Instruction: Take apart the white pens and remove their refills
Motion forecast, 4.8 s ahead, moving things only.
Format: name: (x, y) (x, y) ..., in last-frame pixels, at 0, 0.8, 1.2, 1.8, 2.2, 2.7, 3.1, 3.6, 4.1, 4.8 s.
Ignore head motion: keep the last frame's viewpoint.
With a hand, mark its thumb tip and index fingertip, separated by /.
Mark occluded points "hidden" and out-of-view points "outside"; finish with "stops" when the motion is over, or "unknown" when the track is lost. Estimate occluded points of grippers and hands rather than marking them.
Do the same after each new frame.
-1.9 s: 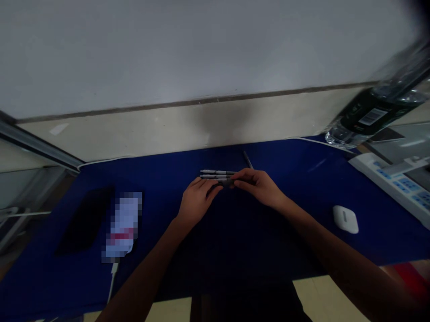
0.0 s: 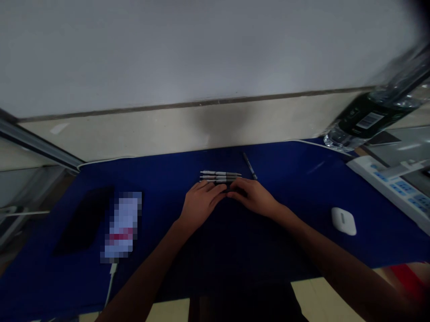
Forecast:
dark translucent pen: (226, 186) (226, 185) (219, 182) (219, 185) (235, 213) (248, 187) (254, 183) (251, 183) (253, 187) (255, 187)
left hand: (226, 194)/(226, 189) (225, 191)/(225, 185) (215, 181)/(212, 179) (217, 185)/(213, 185) (230, 200)/(228, 197) (228, 195)/(227, 200) (229, 199)/(230, 197) stops
right hand: (228, 195)/(230, 193) (233, 185)/(238, 196) (236, 181)/(235, 186) (236, 184)/(238, 194) (228, 206)/(224, 214) (259, 159)/(255, 181) (268, 157)/(267, 179) (264, 158)/(263, 179) (260, 161)/(265, 182) (263, 162)/(267, 181)

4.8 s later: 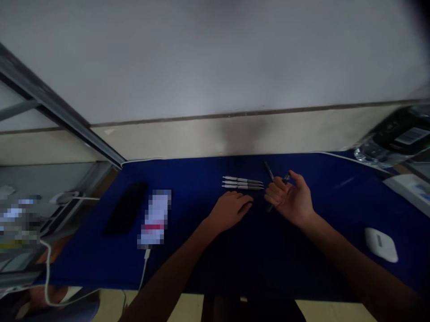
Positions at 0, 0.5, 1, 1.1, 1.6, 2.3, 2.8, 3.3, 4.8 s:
right hand: (288, 171)/(292, 190) (299, 170)/(300, 189) (297, 170)/(296, 188) (298, 169)/(297, 188) (300, 170)/(298, 188) (299, 171)/(299, 188) (298, 171)/(298, 189) (296, 172)/(296, 188) (295, 168)/(294, 186)

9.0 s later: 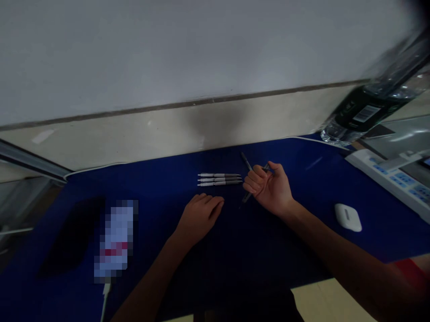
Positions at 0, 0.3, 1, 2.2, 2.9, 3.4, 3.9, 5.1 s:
dark translucent pen: (255, 184) (256, 184) (256, 184) (254, 186) (245, 190) (234, 195) (218, 184) (209, 189)
left hand: (221, 204)/(224, 201) (221, 204)/(225, 201) (221, 204)/(224, 201) (221, 204)/(225, 201) (229, 210)/(229, 213) (231, 212)/(227, 218) (205, 186)/(209, 192) (186, 180)/(192, 195)
right hand: (267, 161)/(271, 178) (268, 160)/(271, 177) (268, 160)/(271, 177) (266, 161)/(270, 179) (253, 164)/(248, 177) (243, 174)/(237, 183) (239, 178)/(235, 176) (232, 197)/(232, 198)

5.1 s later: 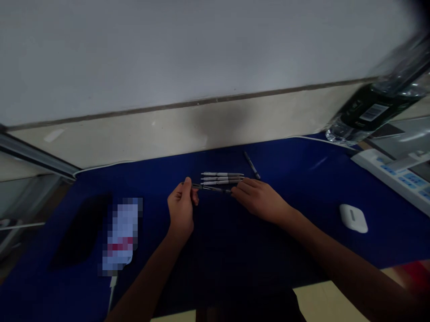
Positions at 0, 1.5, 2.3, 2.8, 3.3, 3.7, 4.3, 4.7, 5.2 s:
dark translucent pen: (212, 188) (255, 161) (256, 160) (256, 160) (254, 163) stops
white pen with gray grip: (222, 182) (222, 182) (222, 182) (222, 182) (222, 182) (222, 182) (222, 182) (222, 185) (221, 193)
left hand: (190, 179)/(195, 194) (193, 181)/(200, 192) (194, 181)/(201, 191) (194, 181)/(201, 191) (194, 181)/(200, 192) (195, 180)/(201, 191) (195, 181)/(202, 192) (197, 182)/(203, 193) (212, 190)/(211, 194)
right hand: (235, 196)/(235, 197) (265, 166)/(265, 167) (267, 168)/(268, 173) (264, 167)/(267, 170) (264, 171)/(263, 173) (262, 171)/(262, 175) (256, 168)/(255, 165) (239, 189)/(233, 186) (236, 194)/(235, 193)

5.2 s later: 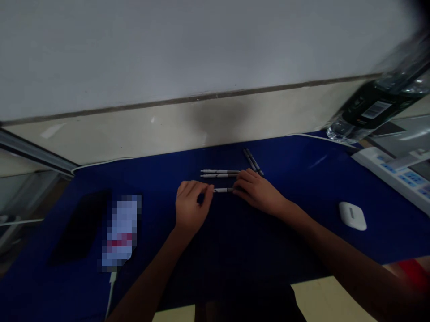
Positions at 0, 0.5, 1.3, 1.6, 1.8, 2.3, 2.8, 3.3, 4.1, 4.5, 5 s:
left hand: (212, 187)/(211, 191) (216, 193)/(215, 187) (215, 190)/(215, 201) (215, 189)/(216, 197) (220, 195)/(221, 191) (222, 197)/(223, 189) (224, 197)/(221, 189) (221, 195)/(215, 191) stops
right hand: (235, 191)/(235, 190) (242, 185)/(236, 184) (244, 187)/(236, 188) (241, 188)/(236, 183) (237, 192)/(234, 189) (232, 191)/(229, 192) (230, 189)/(232, 200) (237, 179)/(240, 194) (236, 191)/(237, 188) stops

